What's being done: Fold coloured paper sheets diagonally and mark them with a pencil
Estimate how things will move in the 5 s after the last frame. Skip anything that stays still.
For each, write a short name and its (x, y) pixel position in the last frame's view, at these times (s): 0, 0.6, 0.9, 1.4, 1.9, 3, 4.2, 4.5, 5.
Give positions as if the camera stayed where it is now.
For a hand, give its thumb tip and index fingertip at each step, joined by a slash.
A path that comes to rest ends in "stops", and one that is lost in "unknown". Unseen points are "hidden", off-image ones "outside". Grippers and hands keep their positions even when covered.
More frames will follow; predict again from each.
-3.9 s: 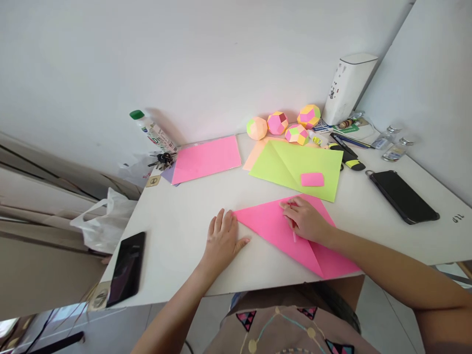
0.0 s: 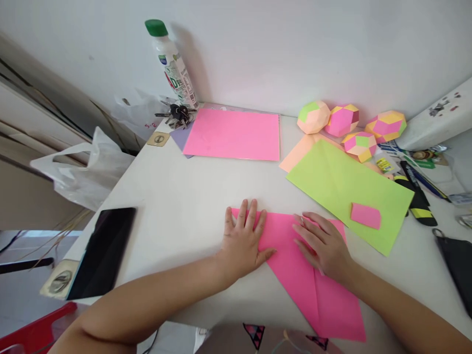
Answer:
folded pink paper sheet: (302, 262) (302, 262) (302, 262) (302, 262) (302, 262) (302, 262) (297, 240) (294, 232) (288, 227)
red and white pencil: (313, 241) (307, 290) (308, 300) (356, 277) (338, 230) (335, 230) (365, 226) (348, 248) (348, 261)
left hand: (276, 247)/(265, 212) (271, 245)/(261, 211) (279, 251)/(289, 234) (300, 256)/(303, 234) (308, 273)/(307, 231) (309, 272)/(308, 231) (294, 245)/(296, 212) (293, 243)/(292, 225) (301, 276)/(295, 222)
right hand: (297, 239)/(289, 225) (287, 299)/(289, 260) (288, 303)/(290, 263) (341, 257)/(319, 253) (315, 222)/(323, 225) (314, 222)/(321, 226) (343, 213)/(341, 217) (325, 242)/(324, 242) (323, 255)/(324, 254)

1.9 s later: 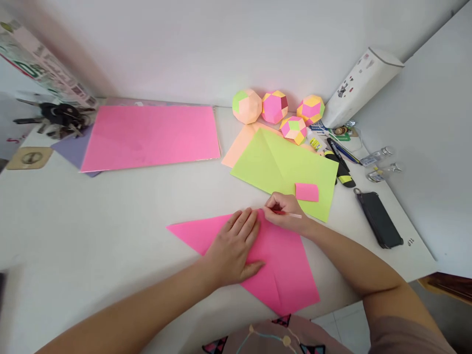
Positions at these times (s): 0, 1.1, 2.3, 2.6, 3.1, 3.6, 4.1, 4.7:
folded pink paper sheet: (264, 252) (264, 252) (252, 233) (248, 226) (239, 223) stops
red and white pencil: (284, 212) (282, 213) (302, 203) (293, 226) (294, 239) (294, 277) (291, 279) (289, 281)
left hand: (265, 262)/(260, 221) (265, 260)/(261, 221) (249, 239)/(247, 205) (247, 238)/(246, 219) (260, 266)/(248, 216) (260, 272)/(247, 215) stops
right hand: (264, 211)/(271, 212) (263, 211)/(270, 213) (282, 197)/(283, 200) (273, 229)/(274, 228) (272, 242)/(274, 240) (274, 280)/(276, 281) (272, 280)/(274, 282) (272, 280)/(273, 284)

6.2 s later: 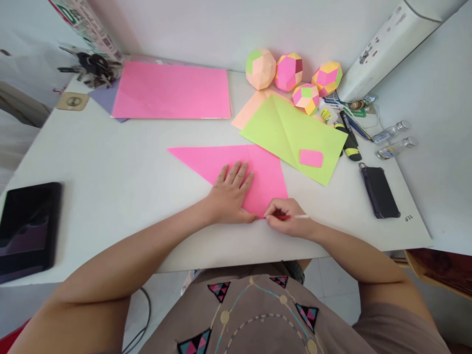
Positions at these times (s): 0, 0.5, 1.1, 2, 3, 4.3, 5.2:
red and white pencil: (286, 216) (303, 183) (330, 167) (327, 170) (291, 205) (284, 188) (293, 180)
small pink card: (310, 157) (310, 157) (312, 159) (315, 161) (268, 180) (261, 178) (263, 175)
left hand: (259, 217)/(253, 172) (254, 235)/(252, 190) (249, 197)/(253, 174) (252, 203)/(257, 179) (249, 206)/(266, 187) (264, 205)/(264, 182) (263, 205)/(262, 182)
right hand: (268, 217)/(269, 219) (286, 177)/(286, 179) (317, 166)/(322, 152) (314, 167)/(320, 156) (278, 191)/(272, 186) (276, 189)/(268, 183) (280, 177)/(275, 175)

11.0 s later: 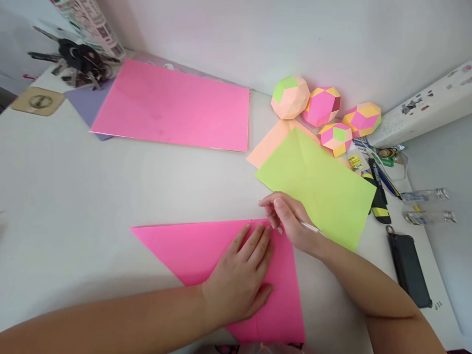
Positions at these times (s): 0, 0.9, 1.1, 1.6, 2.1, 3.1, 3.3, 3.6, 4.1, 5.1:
folded pink paper sheet: (236, 265) (236, 265) (236, 265) (236, 265) (236, 265) (241, 257) (240, 253) (237, 244) (235, 223) (229, 229)
red and white pencil: (296, 220) (290, 226) (289, 226) (289, 226) (289, 225) (296, 259) (300, 276) (306, 284) (306, 303) (295, 277)
small pink card: (277, 237) hidden hidden hidden hidden (270, 232) (269, 242) (279, 258) (273, 275) (267, 264)
right hand: (278, 199)/(261, 208) (264, 219)/(274, 225) (264, 219)/(274, 225) (264, 219)/(274, 225) (263, 220)/(274, 226) (282, 248)/(272, 240) (284, 265)/(274, 257) (290, 277)/(280, 266) (287, 295)/(274, 292) (272, 276)/(275, 271)

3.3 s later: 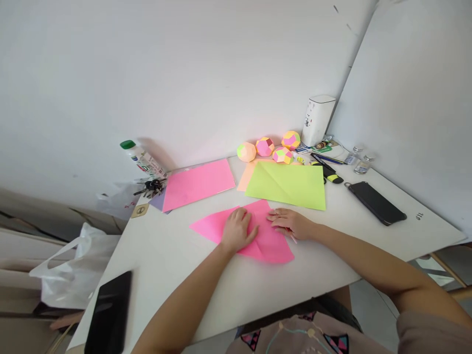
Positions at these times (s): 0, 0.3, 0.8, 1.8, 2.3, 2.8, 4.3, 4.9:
folded pink paper sheet: (247, 232) (246, 233) (242, 224) (236, 222) stops
red and white pencil: (288, 231) (293, 233) (293, 240) (285, 233) (286, 232) stops
small pink card: (261, 220) (269, 225) (267, 233) stops
left hand: (257, 224)/(253, 218) (238, 228)/(232, 213) (234, 222)/(227, 210) (259, 250)/(267, 247) (262, 256)/(269, 249) (262, 256)/(269, 249) (259, 249)/(261, 252) (259, 249)/(261, 252)
right hand: (276, 229)/(269, 229) (281, 233)/(274, 231) (279, 239)/(274, 244) (271, 238)/(274, 237) (272, 239)/(275, 234) (273, 241)/(271, 227) stops

